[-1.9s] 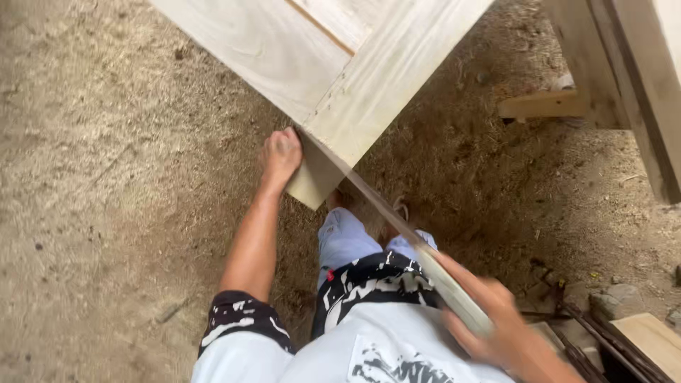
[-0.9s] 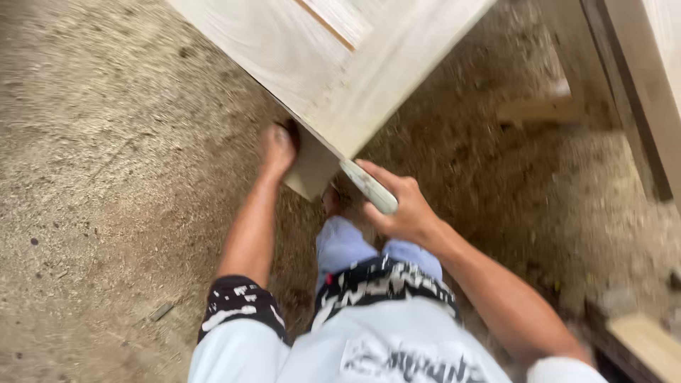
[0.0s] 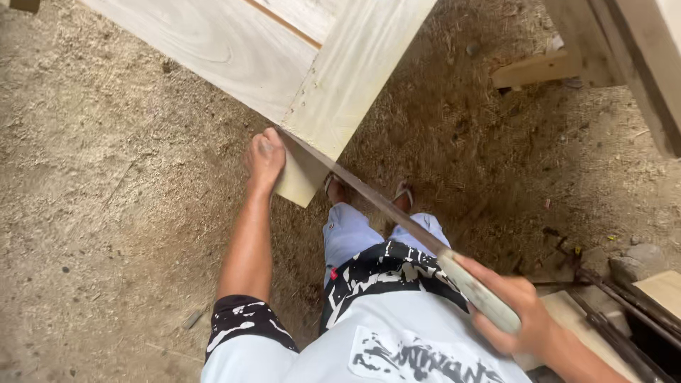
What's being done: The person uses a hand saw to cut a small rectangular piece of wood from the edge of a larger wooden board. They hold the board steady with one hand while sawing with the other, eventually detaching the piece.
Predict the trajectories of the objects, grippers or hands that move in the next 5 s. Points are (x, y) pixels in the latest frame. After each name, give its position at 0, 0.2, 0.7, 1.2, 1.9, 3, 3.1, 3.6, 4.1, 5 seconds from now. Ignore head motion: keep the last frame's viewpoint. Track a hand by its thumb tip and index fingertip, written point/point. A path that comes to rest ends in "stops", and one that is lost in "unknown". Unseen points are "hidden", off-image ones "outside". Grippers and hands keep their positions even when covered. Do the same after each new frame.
hand saw with grey-green handle: (392, 213) (295, 141) (302, 153) (311, 165) (288, 142) (304, 148) (330, 165) (308, 151) (309, 157) (333, 174)
left hand: (268, 132)/(274, 147) (276, 136)/(277, 142) (263, 133)/(262, 138) (271, 133)/(268, 135) (266, 127)/(269, 136) (267, 135)/(261, 130) (265, 132)/(262, 132) (264, 131)/(262, 129) (265, 135)/(268, 141) (271, 137)/(271, 140)
right hand: (463, 302)/(447, 246) (341, 200)/(327, 162) (324, 196)/(317, 158) (347, 204)/(334, 177) (323, 190)/(309, 158) (344, 195)/(329, 165) (369, 218)/(355, 188) (343, 200)/(331, 169) (353, 198)/(342, 183) (368, 217)/(352, 186)

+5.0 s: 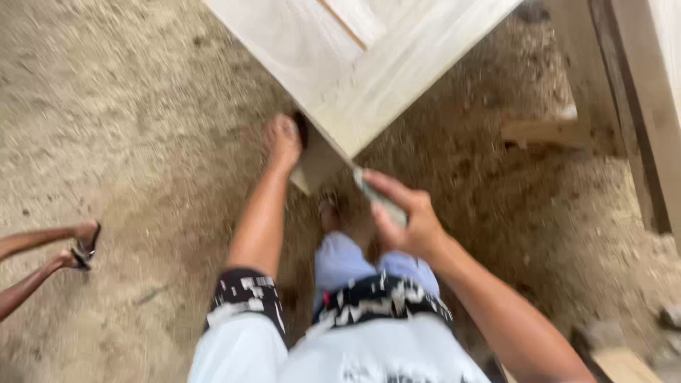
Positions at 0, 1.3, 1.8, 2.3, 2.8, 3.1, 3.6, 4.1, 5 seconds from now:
hand saw with grey-green handle: (347, 161) (309, 115) (416, 242) (334, 152) (304, 125) (406, 239) (313, 134) (410, 232) (337, 148)
right hand: (371, 211)/(363, 176) (295, 152)/(307, 111) (473, 338)/(475, 283) (364, 217)/(363, 174) (320, 166)/(322, 131) (451, 343)/(455, 289) (323, 180)/(333, 142) (464, 321)/(460, 272) (373, 207)/(368, 173)

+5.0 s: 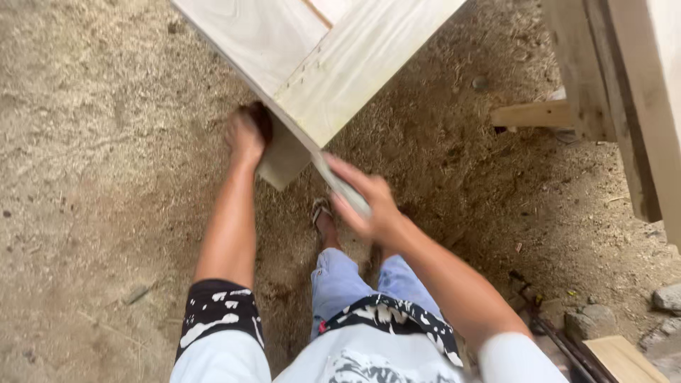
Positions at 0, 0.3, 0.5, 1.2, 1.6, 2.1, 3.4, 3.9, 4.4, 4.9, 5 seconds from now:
hand saw with grey-green handle: (303, 140) (358, 203) (360, 196) (311, 144) (378, 218) (391, 242) (380, 221) (386, 220) (367, 206) (248, 116) (214, 85)
left hand: (254, 104)/(257, 117) (246, 95)/(250, 113) (249, 99)/(252, 109) (262, 106)/(251, 98) (258, 111)/(256, 117) (257, 111)/(261, 131) (253, 108)/(253, 125) (253, 111)/(257, 120) (266, 104)/(271, 121) (201, 124)/(223, 103) (174, 92)/(216, 73)
right hand: (344, 204)/(338, 167) (416, 292)/(411, 250) (405, 267)/(402, 228) (345, 196)/(339, 160) (439, 306)/(434, 270) (454, 346)/(450, 299) (449, 317)/(444, 280) (459, 314)/(455, 270) (431, 292)/(436, 246) (287, 199)/(304, 157) (248, 148)/(267, 115)

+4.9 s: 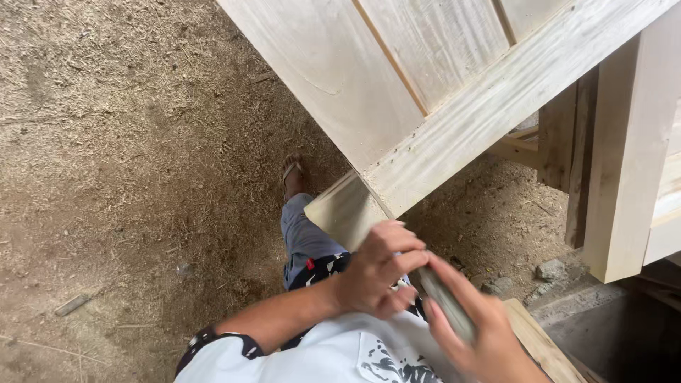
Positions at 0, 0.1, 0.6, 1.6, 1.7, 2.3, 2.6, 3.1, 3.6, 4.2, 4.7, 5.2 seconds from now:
hand saw with grey-green handle: (400, 236) (375, 211) (383, 215) (494, 309) (480, 270) (424, 251) (372, 192) (356, 174) (397, 214) (390, 215) (307, 140) (406, 171)
left hand: (401, 272)/(410, 246) (398, 257)/(413, 226) (400, 220)/(406, 200) (420, 250)/(437, 206) (392, 204)/(422, 185) (372, 201)/(391, 174) (316, 140)/(344, 134) (308, 150)/(336, 142) (346, 170)/(372, 173) (341, 152)/(373, 167) (276, 108)/(301, 102) outside
right hand: (436, 310)/(438, 267) (403, 268)/(409, 231) (410, 237)/(389, 197) outside/(560, 352) (514, 372)/(551, 325) (437, 297)/(447, 292) (399, 242)/(386, 227) (381, 230)/(375, 217) (408, 259)/(410, 246) (403, 257)/(429, 231) (340, 189)/(342, 182) (494, 241)/(508, 229)

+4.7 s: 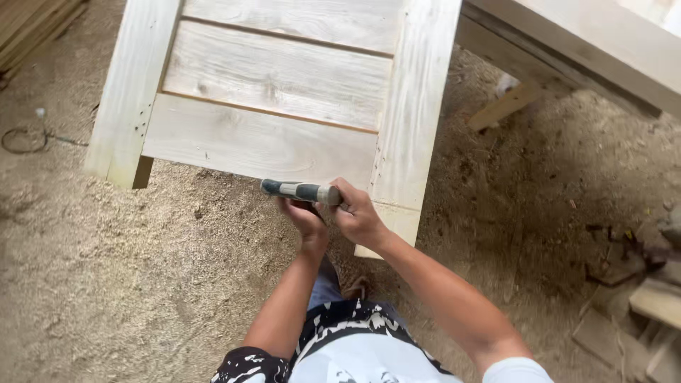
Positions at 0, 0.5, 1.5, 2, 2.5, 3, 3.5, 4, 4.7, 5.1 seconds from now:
hand saw with grey-green handle: (301, 194) (342, 153) (408, 178) (408, 178) (408, 178) (408, 178) (355, 26) outside (357, 18) outside
pale wooden panel door: (282, 85) (282, 85) (281, 4) outside outside outside stops
left hand: (278, 193)/(293, 180) (102, 166)/(119, 154) (157, 147)/(182, 140) (172, 87)/(196, 86) (168, 77)/(189, 73) (226, 144)/(236, 159) (279, 156)/(285, 164) outside (346, 43)/(331, 50) (348, 33)/(340, 14)
right hand: (332, 203)/(327, 197) (423, 142)/(421, 127) (436, 188)/(431, 210) (433, 123)/(426, 157) (443, 128)/(432, 162) (463, 110)/(454, 120) (437, 52)/(453, 46) outside (435, 8)/outside outside

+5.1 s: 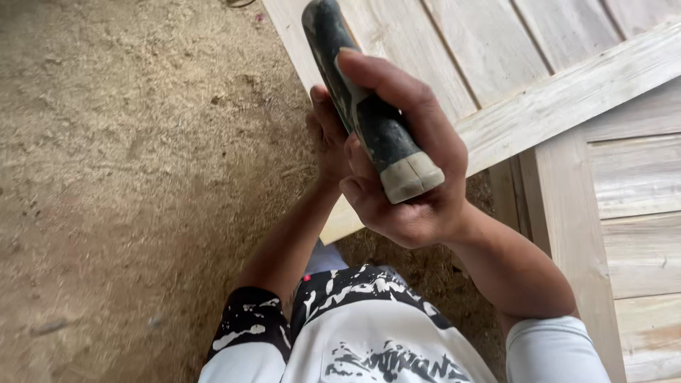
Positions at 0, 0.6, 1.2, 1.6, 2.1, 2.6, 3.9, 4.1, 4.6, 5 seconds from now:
hand saw with grey-green handle: (356, 117) (321, 120) (320, 100) (316, 120) (332, 107) (347, 83) (337, 88) (317, 98) (329, 81) (333, 90)
left hand: (332, 106)/(345, 88) (315, 162)/(322, 152) (308, 113)/(322, 106) (307, 116)/(321, 107) (322, 116)/(344, 102) (327, 116)/(344, 97) (343, 99)/(339, 76) (339, 94)/(321, 75) (340, 109)/(349, 91) (317, 115)/(336, 105)
right hand: (361, 169)/(367, 62) (321, 153)/(309, 109) (322, 129)/(314, 70) (312, 140)/(297, 91) (328, 135)/(325, 80) (354, 130)/(356, 74) (335, 137)/(330, 85) (324, 133)/(310, 86) (333, 118)/(327, 68) (335, 127)/(327, 78)

